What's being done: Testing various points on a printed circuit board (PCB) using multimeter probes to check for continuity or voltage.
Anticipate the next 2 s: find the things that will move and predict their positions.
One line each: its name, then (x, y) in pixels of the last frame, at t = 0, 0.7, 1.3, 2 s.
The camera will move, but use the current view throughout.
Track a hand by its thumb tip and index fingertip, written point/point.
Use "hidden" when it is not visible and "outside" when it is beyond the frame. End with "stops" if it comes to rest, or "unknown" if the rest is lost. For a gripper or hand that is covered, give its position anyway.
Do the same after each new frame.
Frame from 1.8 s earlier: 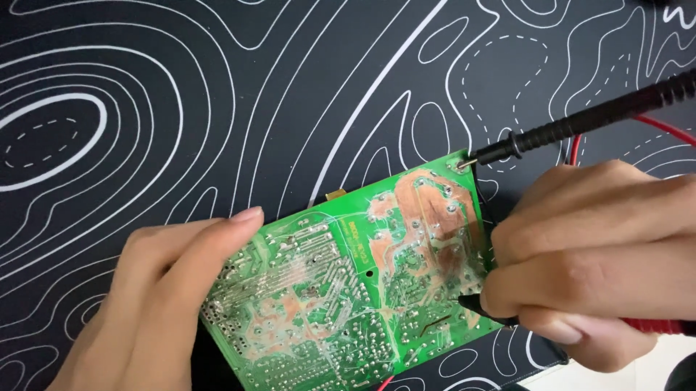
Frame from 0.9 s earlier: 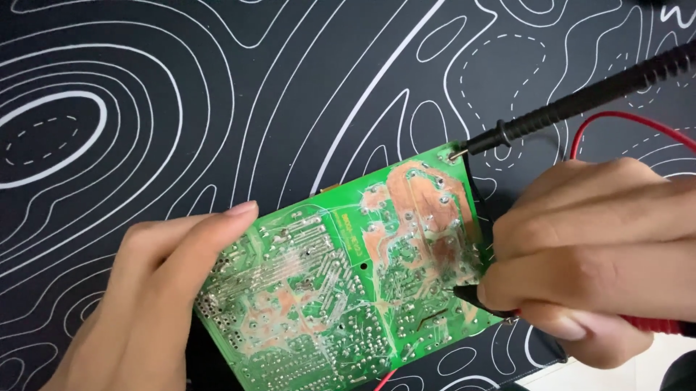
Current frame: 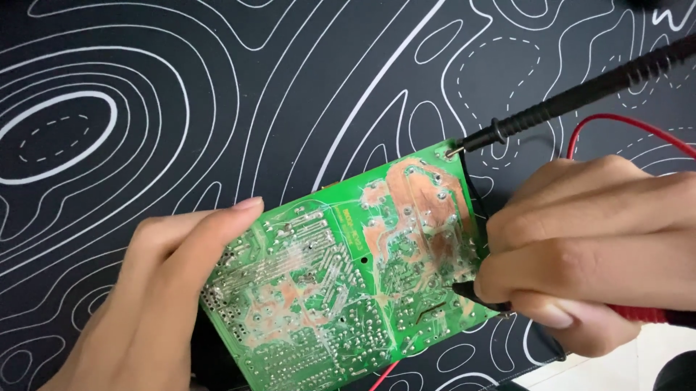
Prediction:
red multimeter probe: (622, 312) (620, 309) (633, 316) (640, 356)
left hand: (296, 381)/(250, 198) (291, 386)/(250, 199) (297, 374)/(248, 199) (312, 387)/(245, 199)
right hand: (515, 277)/(479, 291) (506, 271)/(483, 293) (524, 291)/(491, 300) (525, 324)/(485, 313)

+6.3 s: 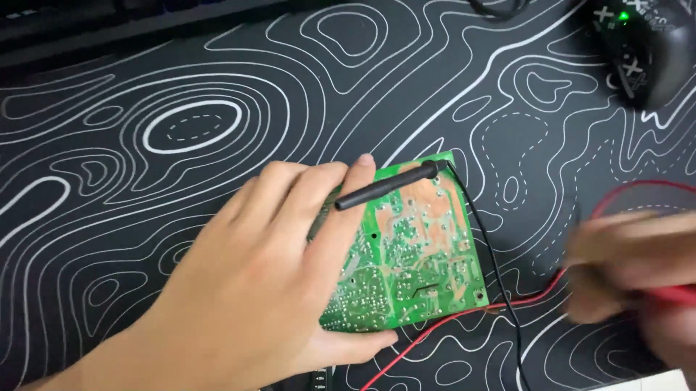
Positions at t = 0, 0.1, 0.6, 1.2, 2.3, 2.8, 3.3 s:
green printed circuit board: (381, 248) (381, 246) (386, 244) (389, 244) (393, 246) (400, 245) (382, 266)
red multimeter probe: (669, 295) (620, 296) (558, 277) (556, 276) (560, 271) (563, 268) (546, 296)
left hand: (397, 342)/(364, 169) (399, 341)/(365, 171) (405, 335)/(371, 157) (423, 338)/(375, 162) (424, 330)/(377, 166) (344, 207)/(375, 158) (399, 360)/(358, 179)
right hand: (666, 310)/(608, 258) (579, 310)/(532, 267) (496, 287)/(481, 257) (500, 275)/(485, 257) (501, 271)/(485, 259) (496, 264)/(480, 262) (482, 303)/(470, 296)

